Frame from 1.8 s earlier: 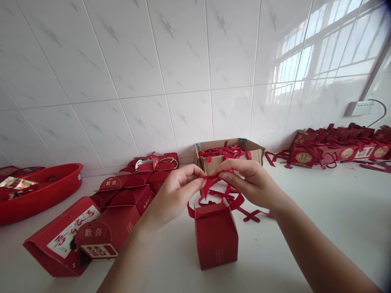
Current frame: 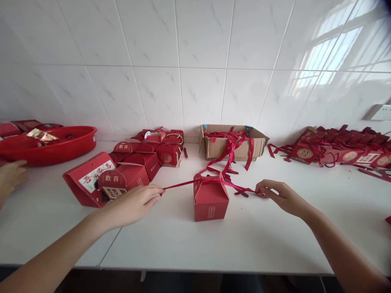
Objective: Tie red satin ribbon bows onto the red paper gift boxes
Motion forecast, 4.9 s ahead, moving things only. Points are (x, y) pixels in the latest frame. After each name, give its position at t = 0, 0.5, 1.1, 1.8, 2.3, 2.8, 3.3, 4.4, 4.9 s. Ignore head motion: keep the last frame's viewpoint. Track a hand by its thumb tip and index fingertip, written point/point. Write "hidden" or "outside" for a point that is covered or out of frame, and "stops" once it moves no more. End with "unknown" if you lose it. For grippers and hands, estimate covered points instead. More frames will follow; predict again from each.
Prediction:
red gift box with white label: (211, 199) (211, 199) (211, 199) (209, 202) (206, 200) (214, 205) (211, 205) (204, 203) (201, 201)
red satin ribbon: (209, 179) (210, 184) (207, 184) (208, 187) (209, 187) (214, 183) (209, 182) (205, 185) (201, 183)
left hand: (162, 197)/(167, 196) (156, 208)/(149, 213) (207, 192)/(197, 185) (194, 198)/(197, 204) (203, 186)/(206, 184) (209, 192)/(223, 187) (196, 180)/(198, 184) (197, 178)/(187, 188) (177, 162)/(180, 164)
right hand: (260, 188)/(256, 194) (265, 193)/(258, 187) (216, 183)/(226, 190) (227, 186)/(234, 196) (216, 187)/(218, 191) (217, 191)/(219, 195) (224, 189)/(228, 192) (218, 190)/(220, 199) (224, 203)/(219, 169)

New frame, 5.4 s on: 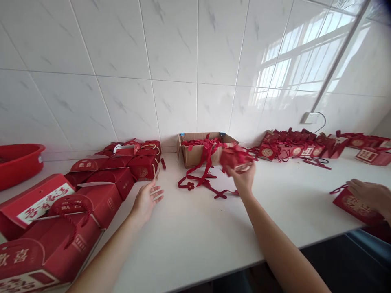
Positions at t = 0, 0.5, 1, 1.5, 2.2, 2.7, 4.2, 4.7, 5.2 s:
red gift box with white label: (237, 160) (299, 166) stops
red satin ribbon: (236, 152) (306, 158) (306, 158) (306, 158) hidden hidden hidden hidden hidden
red gift box with gold rope handles: (144, 168) (144, 168) (144, 168) (143, 168) (141, 171) (158, 179) (179, 189) stops
left hand: (155, 182)/(155, 184) (168, 190)/(166, 191) (168, 201)/(166, 195) (157, 182)/(150, 168) (151, 174)/(128, 168) (148, 177)/(139, 168) (169, 185)/(174, 177) (169, 185)/(174, 177) (170, 190)/(173, 174)
right hand: (229, 166)/(250, 158) (228, 179)/(234, 174) (217, 185)/(217, 181) (207, 195)/(203, 190) (206, 197)/(204, 192) (212, 184)/(211, 180) unknown

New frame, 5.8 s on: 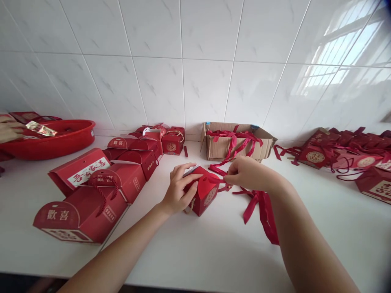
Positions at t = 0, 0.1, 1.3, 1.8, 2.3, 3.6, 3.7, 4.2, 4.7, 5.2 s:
red gift box with gold rope handles: (203, 190) (203, 191) (203, 193) (201, 194) (201, 195) (202, 194) (204, 196) (205, 200) (206, 209) (207, 208)
red satin ribbon: (221, 181) (222, 184) (217, 183) (244, 216) (229, 209) (227, 197) (222, 193) (222, 202) (232, 207) (208, 187)
left hand: (195, 183)/(203, 178) (196, 183)/(203, 178) (199, 186)/(207, 179) (196, 179)/(201, 177) (195, 180)/(200, 174) (192, 175)/(192, 174) (191, 172)/(191, 175) (192, 172)/(192, 176) (187, 170)/(190, 180) (155, 155)/(159, 157)
right hand: (229, 182)/(242, 182) (232, 185)/(243, 181) (226, 183)/(238, 176) (218, 178)/(218, 181) (211, 171)/(205, 170) (270, 124)/(260, 120) (275, 121)/(261, 117) (202, 174)/(206, 169) (195, 179)/(199, 176) (220, 198)/(232, 192)

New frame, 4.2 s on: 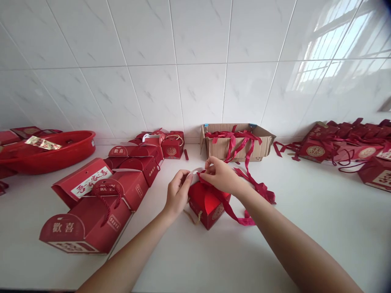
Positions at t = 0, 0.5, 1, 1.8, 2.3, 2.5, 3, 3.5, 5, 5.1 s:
red gift box with gold rope handles: (208, 203) (209, 211) (211, 210) (209, 207) (209, 207) (209, 207) (209, 204) (209, 204) (205, 205) (205, 205)
red satin ribbon: (225, 203) (235, 207) (211, 189) (215, 189) (217, 190) (225, 184) (223, 182) (220, 184) (217, 175) (219, 175)
left hand: (193, 175)/(194, 179) (189, 174)/(192, 183) (156, 161)/(160, 162) (200, 189)/(189, 196) (182, 177)/(175, 180) (179, 165)/(179, 153) (168, 154)/(165, 151) (147, 157)/(142, 150) (188, 128)/(184, 118) (191, 129)/(183, 119)
right hand: (203, 176)/(207, 171) (196, 182)/(201, 179) (223, 199)/(234, 193) (233, 196)/(229, 188) (250, 178)/(274, 180) (258, 155)/(272, 169) (251, 133)/(248, 146) (257, 130)/(264, 141) (246, 139)/(236, 124) (245, 140)/(236, 126)

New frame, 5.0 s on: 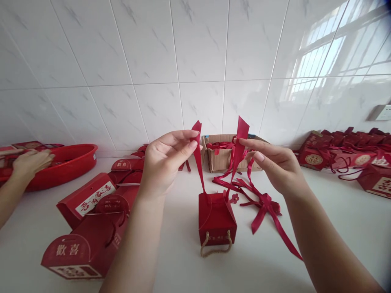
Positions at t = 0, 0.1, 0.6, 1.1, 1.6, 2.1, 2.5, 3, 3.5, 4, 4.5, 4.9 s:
red satin ribbon: (229, 189) (230, 189) (229, 189) (230, 191) (227, 196) (228, 196) (226, 191) (228, 174) (226, 174) (210, 175) (208, 167) (221, 161)
left hand: (199, 145)/(196, 136) (202, 147)/(195, 137) (195, 135)/(189, 132) (196, 137)/(192, 142) (186, 130)/(181, 134) (184, 130)/(178, 135) (180, 129)/(176, 133) (226, 159)/(211, 140) (229, 168)/(223, 162) (212, 165)/(211, 159) (212, 152)/(213, 158) (208, 153)/(208, 139)
right hand: (253, 154)/(243, 140) (252, 155)/(242, 142) (251, 155)/(240, 141) (255, 155)/(245, 139) (258, 154)/(249, 138) (260, 148)/(252, 137) (257, 146)/(252, 134) (240, 158)/(238, 135) (230, 164)/(216, 168) (227, 172)/(214, 173) (228, 170)/(213, 170) (240, 159)/(230, 158)

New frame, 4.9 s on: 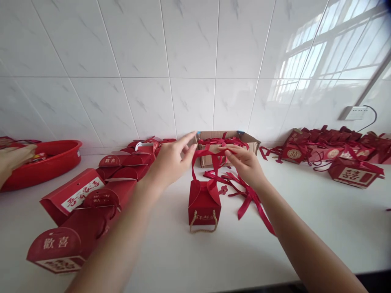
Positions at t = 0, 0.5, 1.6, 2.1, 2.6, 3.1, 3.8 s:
red gift box with gold rope handles: (204, 203) (204, 203) (204, 203) (205, 205) (208, 204) (217, 208) (212, 219)
red satin ribbon: (209, 155) (202, 187) (202, 192) (204, 193) (208, 183) (216, 185) (212, 195)
left hand: (196, 147)/(197, 134) (160, 188)/(165, 187) (195, 189)/(177, 198) (184, 195)/(180, 206) (201, 182)/(204, 186) (209, 193)/(217, 193) (208, 192)/(213, 196)
right hand: (226, 152)/(217, 152) (256, 184)/(254, 181) (214, 188)/(227, 192) (230, 193)/(235, 201) (222, 183)/(221, 189) (221, 192)/(223, 194) (216, 198)/(218, 200)

